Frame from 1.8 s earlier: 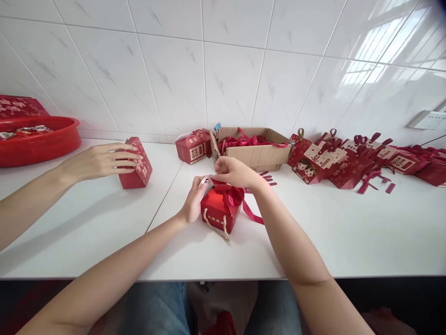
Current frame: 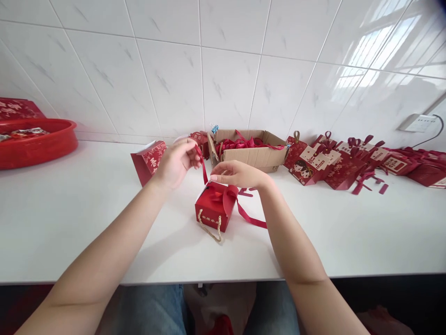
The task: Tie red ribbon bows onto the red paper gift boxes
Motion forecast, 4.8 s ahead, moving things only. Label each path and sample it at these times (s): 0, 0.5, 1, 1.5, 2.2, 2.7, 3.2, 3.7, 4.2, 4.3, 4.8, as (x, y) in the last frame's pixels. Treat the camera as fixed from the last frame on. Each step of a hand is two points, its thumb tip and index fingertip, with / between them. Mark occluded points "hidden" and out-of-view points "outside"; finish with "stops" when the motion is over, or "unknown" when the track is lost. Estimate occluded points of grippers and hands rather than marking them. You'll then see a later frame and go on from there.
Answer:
red gift box with rope handles: (215, 207) (214, 207) (214, 207) (214, 207) (214, 207) (214, 207) (219, 212) (216, 224) (213, 238) stops
red satin ribbon: (222, 192) (217, 189) (211, 187) (215, 192) (210, 179) (215, 176) (223, 177) (221, 158) (224, 156) (225, 155) (220, 153)
left hand: (194, 145)/(193, 151) (150, 104)/(153, 111) (112, 82)/(140, 99) (145, 106)/(134, 99) (169, 88)/(167, 82) (200, 89)/(193, 88) (211, 85)/(202, 82) (226, 86)/(219, 78) (240, 95)/(231, 76) (241, 99)/(232, 80) (236, 101)/(224, 81)
right hand: (211, 180)/(211, 178) (243, 211)/(241, 193) (247, 200)/(237, 188) (265, 198)/(258, 188) (249, 124)/(252, 135) (243, 106)/(248, 117) (247, 100)/(246, 112) (227, 98)/(229, 113) (231, 84)/(227, 115) (220, 100)/(226, 120) (220, 103)/(222, 118)

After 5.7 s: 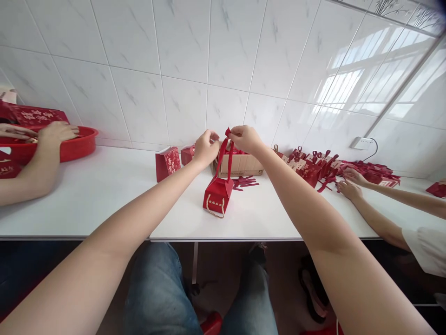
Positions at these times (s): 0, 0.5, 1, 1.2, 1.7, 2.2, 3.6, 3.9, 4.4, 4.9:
red gift box with rope handles: (217, 196) (219, 195) (218, 196) (216, 196) (220, 196) (223, 200) (223, 200) (223, 200) (223, 200) (225, 203)
red satin ribbon: (225, 156) (225, 156) (221, 178) (218, 183) (221, 182) (224, 185) (226, 190) (229, 188) (225, 189) (225, 186)
left hand: (220, 141)/(221, 141) (234, 136)/(232, 139) (189, 165)/(187, 170) (185, 186)/(179, 184) (219, 184)/(218, 180) (218, 176)/(210, 185) (218, 188)/(211, 187) (234, 181)/(231, 182) (225, 180)/(220, 180) (230, 181)/(225, 183)
right hand: (226, 136)/(230, 143) (230, 141)/(228, 146) (266, 179)/(261, 180) (269, 193)/(265, 193) (227, 185)/(225, 180) (234, 182)/(236, 184) (244, 191)/(242, 191) (237, 187)/(233, 184) (229, 185)/(232, 191) (228, 190)/(224, 191)

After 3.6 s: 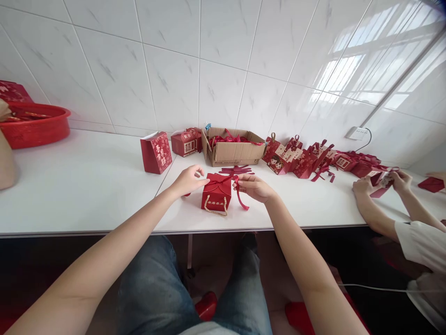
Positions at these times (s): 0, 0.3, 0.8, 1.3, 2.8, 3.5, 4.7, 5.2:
left hand: (211, 179)/(204, 178) (229, 171)/(226, 173) (219, 170)/(213, 170) (225, 171)/(219, 174) (220, 177)/(216, 177) (217, 179)/(214, 178) (215, 179)/(216, 180) (213, 178)/(214, 180)
right hand: (239, 182)/(237, 182) (232, 178)/(228, 174) (224, 176)/(226, 182) (222, 181)/(217, 182) (218, 179)/(220, 177) (216, 182)/(216, 182) (227, 182)/(226, 177) (227, 183)/(233, 189)

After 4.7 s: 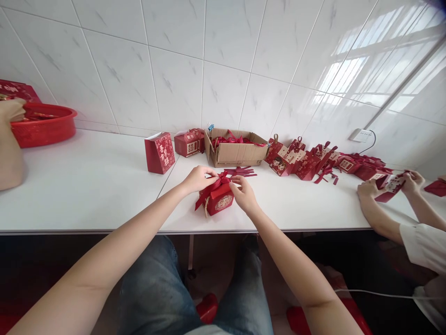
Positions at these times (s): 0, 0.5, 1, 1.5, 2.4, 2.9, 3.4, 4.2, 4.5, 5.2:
left hand: (218, 179)/(219, 180) (216, 179)/(217, 180) (215, 179)/(217, 179) (210, 178)/(210, 180) (214, 177)/(211, 175) (208, 178)/(207, 176) (215, 177)/(213, 179) (213, 178)/(212, 180) (212, 178)/(211, 178) (216, 175)/(215, 180)
right hand: (230, 182)/(228, 178) (230, 184)/(235, 189) (221, 176)/(222, 175) (230, 180)/(217, 181) (227, 183)/(217, 185) stops

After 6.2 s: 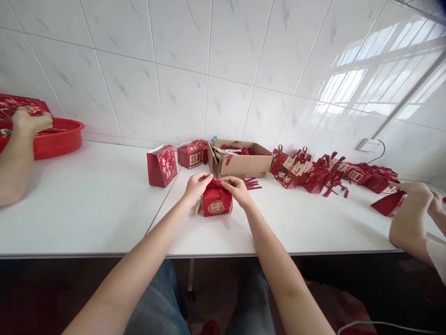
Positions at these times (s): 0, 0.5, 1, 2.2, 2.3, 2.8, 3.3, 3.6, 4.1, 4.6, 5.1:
red satin ribbon: (216, 183) (221, 186) (220, 193) stops
left hand: (215, 176)/(213, 181) (219, 177)/(217, 182) (218, 181)/(214, 187) (206, 166)/(212, 181) (207, 167)/(213, 182) (209, 191)/(214, 188) (214, 189)/(217, 185) (211, 186)/(213, 183) stops
right hand: (221, 183)/(219, 183) (228, 187)/(222, 186) (230, 195)/(218, 193) (236, 178)/(231, 179) (239, 177)/(232, 180) (234, 188)/(232, 187) (235, 190)/(231, 185) (235, 192)/(222, 192) (235, 193)/(220, 194) (235, 193)/(220, 193) (237, 189)/(231, 181)

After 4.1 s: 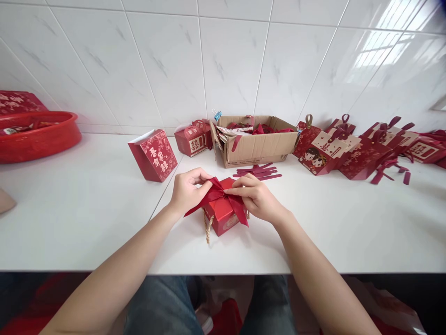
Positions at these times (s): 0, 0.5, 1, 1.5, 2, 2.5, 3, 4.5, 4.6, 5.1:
red gift box with rope handles: (224, 207) (225, 206) (227, 206) (229, 206) (228, 207) (228, 206) (227, 206) (229, 193) stops
red satin ribbon: (222, 193) (222, 191) (227, 193) (232, 192) (231, 193) (231, 193) (224, 192) stops
left hand: (212, 182)/(211, 183) (212, 181)/(210, 182) (207, 184)/(216, 173) (232, 191)/(229, 192) (228, 193)/(227, 196) (228, 193)/(227, 194) (205, 164)/(214, 177) (217, 181)/(218, 176) (218, 180)/(218, 176) (212, 177)/(215, 179)
right hand: (243, 191)/(222, 194) (243, 190)/(223, 193) (247, 185)/(238, 173) (246, 185)/(238, 175) (250, 187)/(238, 177) (246, 187)/(236, 177) (241, 218)/(232, 172) (239, 207)/(236, 162) stops

